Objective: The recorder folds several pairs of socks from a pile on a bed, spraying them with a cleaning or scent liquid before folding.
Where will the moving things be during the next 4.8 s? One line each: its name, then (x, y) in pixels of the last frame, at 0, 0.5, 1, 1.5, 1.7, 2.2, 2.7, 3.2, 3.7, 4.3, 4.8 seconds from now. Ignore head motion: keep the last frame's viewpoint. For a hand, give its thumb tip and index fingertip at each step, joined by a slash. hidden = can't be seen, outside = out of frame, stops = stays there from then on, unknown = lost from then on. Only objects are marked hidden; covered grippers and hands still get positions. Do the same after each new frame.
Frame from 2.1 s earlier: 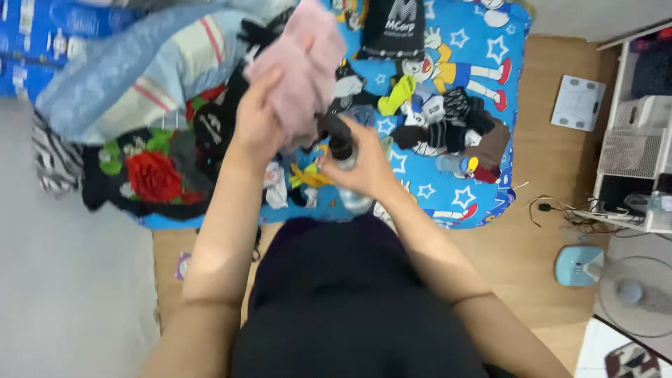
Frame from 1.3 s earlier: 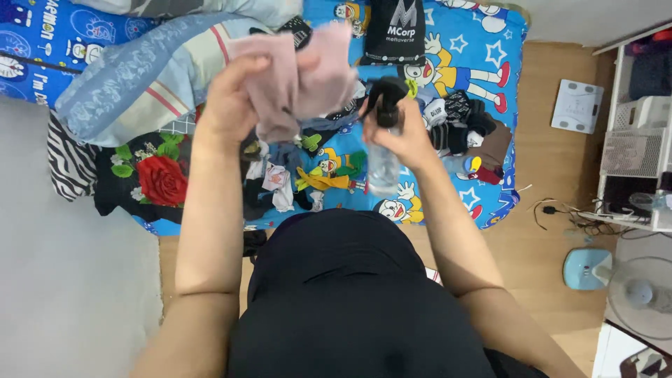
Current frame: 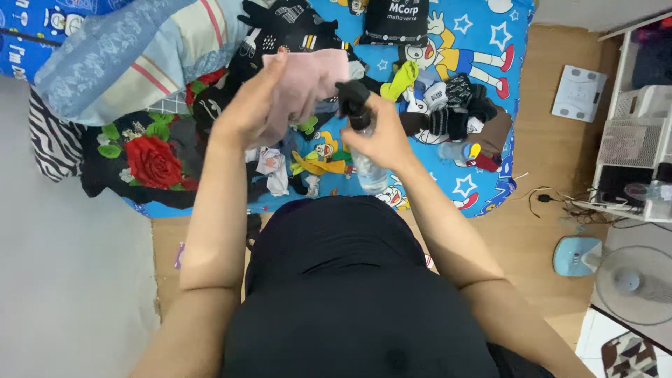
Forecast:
pair of pink socks: (300, 88) (308, 95) (308, 112) (335, 80) (331, 62) (317, 85) (326, 76) (291, 79) (289, 92) (318, 106) (328, 85)
clear spray bottle with black nozzle: (364, 145) (356, 146) (357, 133) (368, 148) stops
left hand: (280, 55)/(307, 66) (278, 65)/(305, 64) (287, 94)/(310, 95) (292, 53)/(307, 48) (302, 47)/(321, 13) (285, 54)/outside (251, 38)/(325, 6) (185, 33)/(256, 28) (191, 42)/(253, 27) (309, 90)/(322, 80) (344, 140)/(332, 79)
right hand: (342, 133)/(339, 107) (341, 140)/(351, 120) (354, 142)/(362, 117) (365, 87)/(370, 67) (351, 97)/(354, 75) (376, 112)/(380, 72) (384, 68)/(385, 74) (332, 131)/(346, 119) (349, 130)/(364, 104) (350, 165)/(332, 158) (351, 124)/(364, 115)

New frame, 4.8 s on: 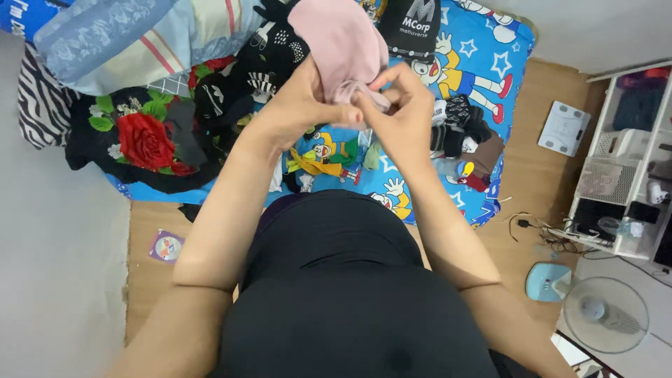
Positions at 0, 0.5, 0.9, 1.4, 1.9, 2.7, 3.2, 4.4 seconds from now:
pair of pink socks: (344, 53) (350, 62) (350, 72) (349, 72) (356, 67) (360, 95) (369, 84) (404, 105)
left hand: (353, 107)/(348, 50) (337, 98)/(352, 52) (333, 117)/(350, 54) (336, 112)/(348, 58) (334, 102)/(353, 65) (349, 101)/(359, 72) (351, 120)/(366, 42) (388, 86)/(380, 94)
right hand: (361, 95)/(375, 88) (367, 137)/(396, 85) (388, 130)/(398, 123) (375, 125)/(369, 108) (371, 100)/(381, 87) (374, 133)/(367, 105) (390, 97)/(416, 63) (424, 104)/(450, 111)

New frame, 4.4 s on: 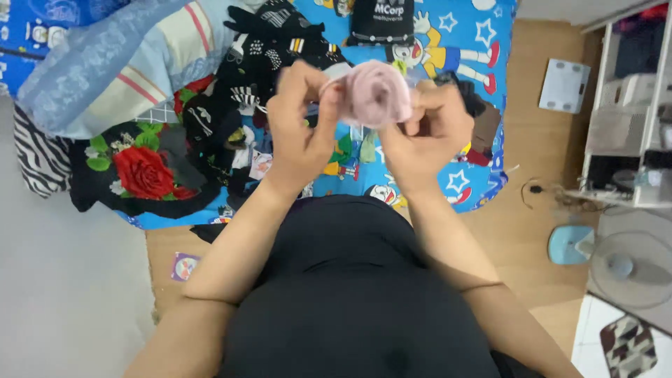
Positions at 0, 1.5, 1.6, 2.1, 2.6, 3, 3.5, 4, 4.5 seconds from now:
pair of pink socks: (375, 94) (455, 106) stops
lime green sock: hidden (314, 150) (314, 150) (314, 150) (314, 150) (309, 133) (344, 126) (330, 141) (333, 148)
mustard yellow sock: (310, 164) (310, 164) (310, 164) (310, 164) (323, 158) (316, 131) (309, 97) stops
pale green sock: (369, 145) (369, 145) (369, 145) (387, 127) (372, 109) stops
left hand: (335, 90)/(331, 99) (365, 130)/(360, 124) (347, 136)/(343, 128) (346, 156)/(344, 143) (311, 154)/(301, 144) (300, 130)/(297, 127) (342, 131)/(344, 134) (318, 138)/(323, 136) (331, 149)/(328, 147)
right hand: (382, 98)/(409, 101) (460, 95)/(477, 86) (455, 92)/(469, 84) (386, 112)/(398, 108) (335, 143)/(334, 135) (314, 140)/(318, 140) (345, 135)/(346, 130) (346, 136)/(344, 138) (344, 138)/(343, 135)

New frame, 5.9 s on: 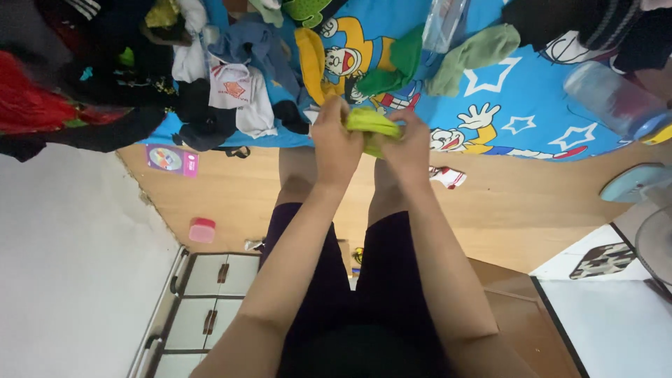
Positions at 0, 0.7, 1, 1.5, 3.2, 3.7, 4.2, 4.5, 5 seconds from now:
lime green sock: (371, 126) (365, 131) (414, 146) (394, 138) hidden (376, 13) (370, 29) (368, 93) (292, 43)
lime green sock: hidden hidden hidden hidden hidden (415, 65) (451, 136) (435, 213) (329, 263)
left hand: (357, 123)/(352, 112) (348, 114)/(335, 104) (400, 160)/(407, 148) (367, 118)/(397, 117) (379, 40)/(366, 2) (403, 10)/outside (416, 93)/(428, 72) (389, 162)/(387, 156) (226, 218)/(179, 243)
right hand: (380, 134)/(389, 121) (371, 143)/(372, 120) (420, 112)/(419, 115) (438, 97)/(409, 112) unknown

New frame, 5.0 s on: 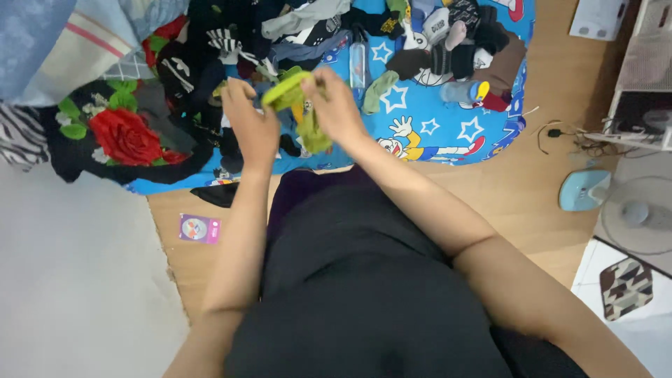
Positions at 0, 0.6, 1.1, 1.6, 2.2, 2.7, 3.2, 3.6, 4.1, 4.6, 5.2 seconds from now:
lime green sock: (286, 90) (303, 113) (310, 111) (295, 126) (284, 149) (252, 157) (273, 174) (283, 171) (266, 151) (258, 147) (258, 157)
lime green sock: (310, 124) (292, 153) (277, 157) (254, 185) (224, 195) (216, 94) (228, 75) (237, 60) (245, 48) (213, 44) (269, 52)
left hand: (270, 103)/(258, 97) (294, 120)/(290, 115) (302, 119)/(297, 116) (282, 112)/(257, 109) (255, 151)/(270, 133) (234, 162)/(251, 146) (258, 178)/(271, 168) (272, 172)/(284, 165) (250, 153)/(262, 145) (243, 150)/(253, 141) (244, 160)/(254, 152)
right hand: (301, 84)/(308, 88) (310, 94)/(330, 100) (314, 111)/(327, 103) (307, 127)/(304, 123) (282, 128)/(277, 136) (258, 81)/(258, 72) unknown

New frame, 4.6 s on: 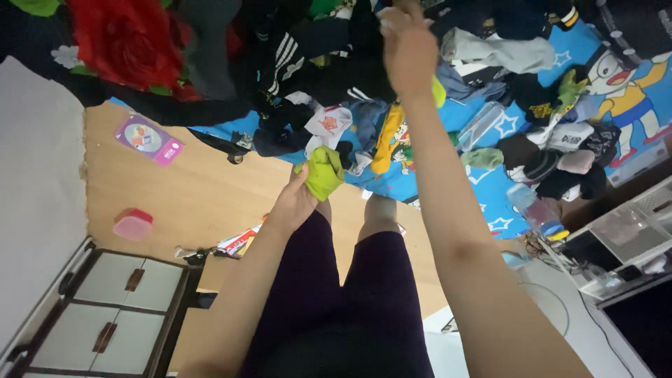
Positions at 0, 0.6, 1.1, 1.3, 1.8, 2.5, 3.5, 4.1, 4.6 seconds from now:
lime green sock: (322, 172) (311, 179) (328, 184) (323, 181) (323, 177) (409, 245) (481, 231) (403, 270) (415, 292)
lime green sock: (436, 92) (437, 86) (412, 26) (412, 26) (450, 108) (492, 303) (541, 277) (417, 301) (384, 269)
left hand: (302, 166)/(319, 156) (293, 173)/(308, 165) (314, 182)/(326, 176) (307, 179)/(320, 172) (308, 174)/(322, 163) (404, 244)/(414, 244) (343, 235)/(347, 230) (363, 219)/(373, 209) (351, 217)/(348, 200)
right hand: (383, 30)/(391, 12) outside (347, 6)/outside (355, 42)/(344, 21) (383, 103)/(395, 95) (443, 239)/(443, 237) (521, 233)/(513, 233) (419, 256)/(425, 255) (402, 294)/(418, 275)

